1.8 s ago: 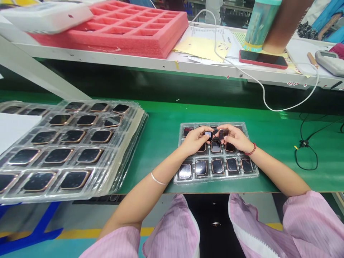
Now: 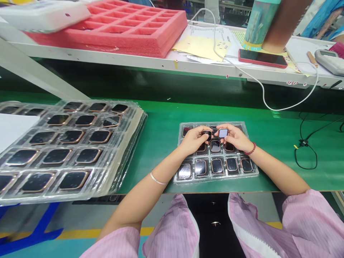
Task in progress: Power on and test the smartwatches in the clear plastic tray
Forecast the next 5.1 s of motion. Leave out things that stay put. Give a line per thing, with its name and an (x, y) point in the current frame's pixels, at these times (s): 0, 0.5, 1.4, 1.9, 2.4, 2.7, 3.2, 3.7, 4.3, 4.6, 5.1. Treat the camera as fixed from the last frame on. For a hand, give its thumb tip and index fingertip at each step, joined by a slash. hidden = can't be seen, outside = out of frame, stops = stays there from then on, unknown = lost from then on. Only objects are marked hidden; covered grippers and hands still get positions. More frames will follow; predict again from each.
left hand: (210, 136)/(212, 132) (210, 136)/(212, 130) (204, 137)/(209, 124) (208, 139)/(210, 126) (211, 134)/(210, 125) (210, 132)/(211, 127) (208, 138)/(211, 125) (208, 134)/(211, 130) stops

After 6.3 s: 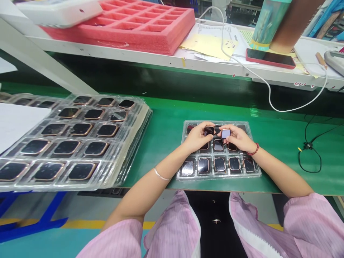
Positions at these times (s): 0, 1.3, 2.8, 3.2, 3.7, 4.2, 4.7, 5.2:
left hand: (213, 137)/(214, 127) (206, 139)/(213, 122) (213, 136)/(215, 129) (215, 134)/(214, 132) (212, 129)/(214, 130) (211, 132)/(214, 124) (211, 136)/(215, 124) (211, 137)/(214, 126)

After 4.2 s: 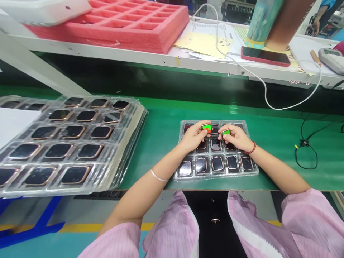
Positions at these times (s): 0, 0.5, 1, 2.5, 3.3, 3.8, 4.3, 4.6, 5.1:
square rose-gold smartwatch: (206, 128) (208, 129) (206, 130) (207, 130) (206, 129) (204, 126) (203, 121) (198, 121) (204, 125)
square rose-gold smartwatch: (226, 133) (225, 132) (223, 134) (224, 134) (223, 132) (225, 126) (228, 125) (231, 122) (226, 125)
left hand: (209, 131)/(212, 123) (208, 135)/(212, 123) (209, 135)/(212, 124) (210, 136)/(212, 124) (209, 137)/(210, 125) (210, 134)/(208, 119) (206, 127)/(208, 119) (196, 112)/(204, 120) (209, 128)/(208, 121)
right hand: (221, 136)/(219, 133) (221, 137)/(218, 130) (221, 139)/(218, 132) (223, 138)/(218, 132) (223, 138)/(216, 130) (224, 136)/(220, 118) (227, 131)/(222, 119) (235, 115)/(221, 126) (225, 133)/(223, 121)

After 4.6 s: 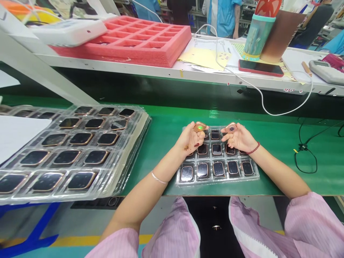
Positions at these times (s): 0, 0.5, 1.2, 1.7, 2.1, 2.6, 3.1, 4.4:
square rose-gold smartwatch: (200, 128) (205, 132) (209, 136) (210, 137) (210, 137) (209, 138) (211, 139) (211, 149)
square rose-gold smartwatch: (231, 128) (227, 131) (226, 137) (227, 138) (226, 137) (225, 139) (227, 140) (226, 141)
left hand: (198, 120)/(205, 126) (210, 134)/(209, 127) (212, 141)/(213, 132) (213, 142)/(214, 132) (213, 142)/(215, 132) (213, 143)/(215, 133) (215, 141)/(215, 136) (208, 171)/(220, 143)
right hand: (234, 122)/(222, 132) (225, 138)/(223, 127) (222, 144)/(220, 136) (222, 143)/(220, 136) (222, 145)/(219, 135) (222, 144)/(219, 136) stops

